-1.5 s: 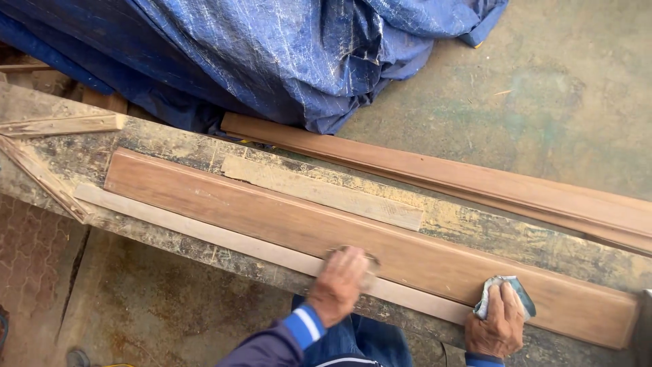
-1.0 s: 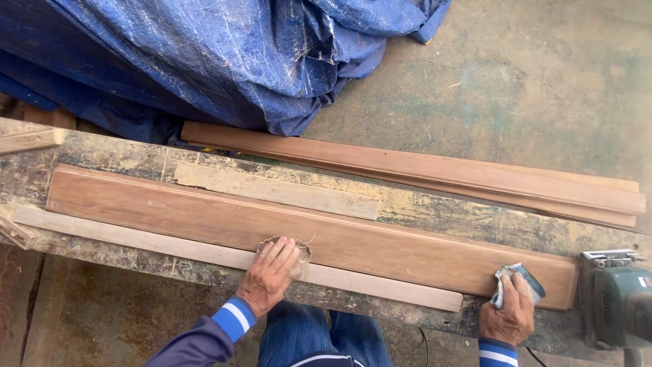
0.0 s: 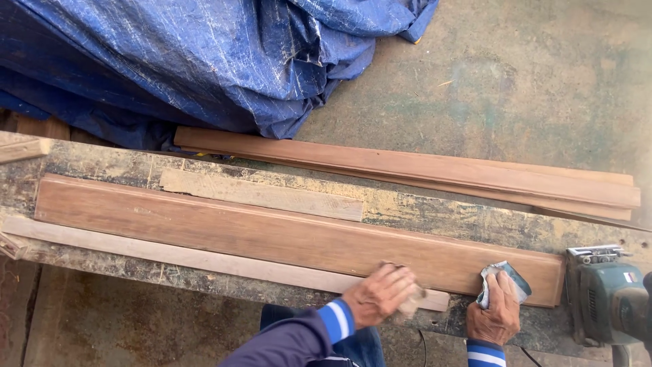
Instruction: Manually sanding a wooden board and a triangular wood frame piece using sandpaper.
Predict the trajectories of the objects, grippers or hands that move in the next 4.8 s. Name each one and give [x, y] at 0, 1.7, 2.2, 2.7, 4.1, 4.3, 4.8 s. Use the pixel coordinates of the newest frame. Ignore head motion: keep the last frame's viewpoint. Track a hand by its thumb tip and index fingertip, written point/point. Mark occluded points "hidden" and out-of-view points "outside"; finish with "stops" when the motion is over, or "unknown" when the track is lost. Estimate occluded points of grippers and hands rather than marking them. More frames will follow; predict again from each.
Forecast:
brown folded sandpaper pad: [401, 291] [248, 234] [127, 232] [118, 227] [76, 212] stops
blue-white folded sandpaper: [503, 283] hidden hidden [316, 241] [173, 232] [230, 236] [206, 240]
left hand: [395, 297]/[408, 281] [270, 238]/[260, 235] [154, 236]/[135, 224] [131, 236]/[121, 222] [97, 221]/[73, 201] stops

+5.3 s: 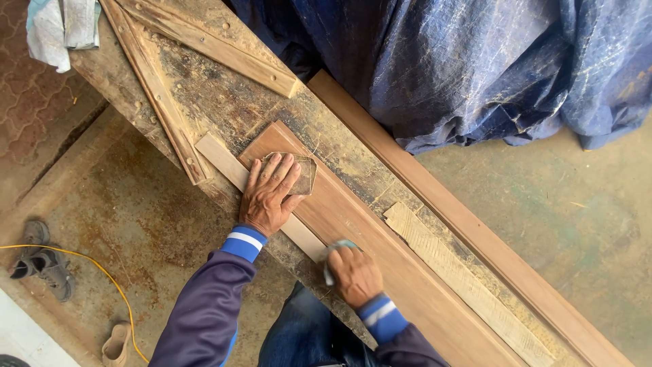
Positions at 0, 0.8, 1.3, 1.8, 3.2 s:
brown folded sandpaper pad: [290, 174] [281, 169] [272, 174] stops
blue-white folded sandpaper: [341, 259] [381, 273] [323, 205] [351, 211] [353, 258]
left hand: [301, 195]/[298, 164] [293, 191]/[291, 159] [271, 198]/[284, 166] stops
right hand: [342, 271]/[339, 258] [372, 273]/[377, 266] [312, 223]/[317, 201] [339, 217]/[343, 207] [342, 266]/[345, 251]

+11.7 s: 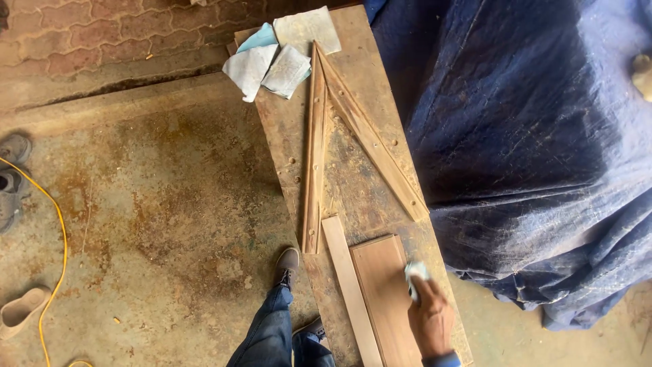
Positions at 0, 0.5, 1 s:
blue-white folded sandpaper: [417, 278] [395, 240] [439, 290]
right hand: [419, 289]/[412, 270] [379, 259]/[373, 239] [440, 301]/[437, 284]

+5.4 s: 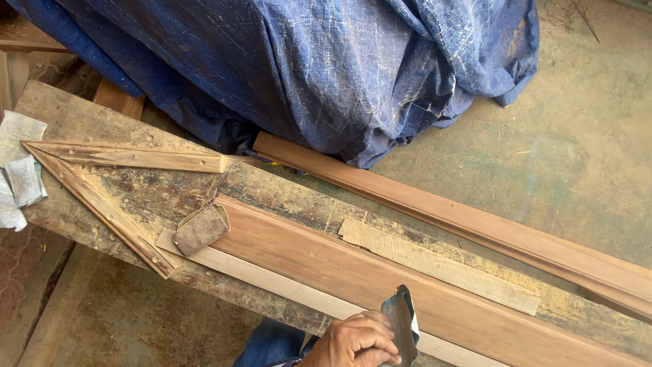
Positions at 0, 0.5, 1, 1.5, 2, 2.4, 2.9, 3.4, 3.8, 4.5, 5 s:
wide reddish-brown wooden board: [418, 303] [418, 303] [418, 303] [411, 303] [380, 304] [353, 286] [322, 275] [341, 279] stops
brown folded sandpaper pad: [201, 229] [201, 229] [206, 233] [209, 229] [171, 217] [113, 222] [118, 242] [114, 244] [114, 244] [111, 253] [106, 250]
blue-white folded sandpaper: [401, 324] [394, 318] [396, 295] [434, 322] [424, 334] [378, 308] [246, 233] [287, 243] [288, 246] [231, 229] [255, 231]
left hand: [391, 360]/[390, 354] [378, 355]/[380, 350] [230, 248]/[219, 221] [218, 230]/[218, 222] [179, 213]/[184, 208] [127, 215]/[133, 210] [156, 256]/[153, 230] [160, 263]/[151, 235] [155, 261]/[149, 235] [151, 267]/[154, 244] [148, 266]/[152, 243]

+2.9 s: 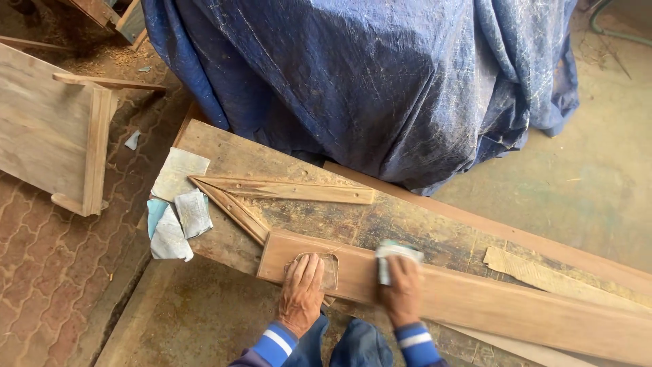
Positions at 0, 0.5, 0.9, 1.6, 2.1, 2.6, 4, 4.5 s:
brown folded sandpaper pad: [315, 272] [308, 274] [308, 274] [308, 283] [304, 280] [309, 286] outside outside
blue-white folded sandpaper: [398, 261] [438, 270] [440, 273] [389, 257] [407, 258] [409, 263] hidden hidden
left hand: [319, 284]/[319, 258] [320, 290]/[318, 263] [315, 288]/[315, 264] [313, 294]/[319, 272] [312, 293]/[318, 271] [303, 292]/[314, 271] outside outside
right hand: [389, 275]/[388, 256] [430, 286]/[419, 265] [442, 285]/[431, 268] [388, 264]/[377, 253] [409, 273]/[398, 256] [411, 273]/[404, 265] unknown

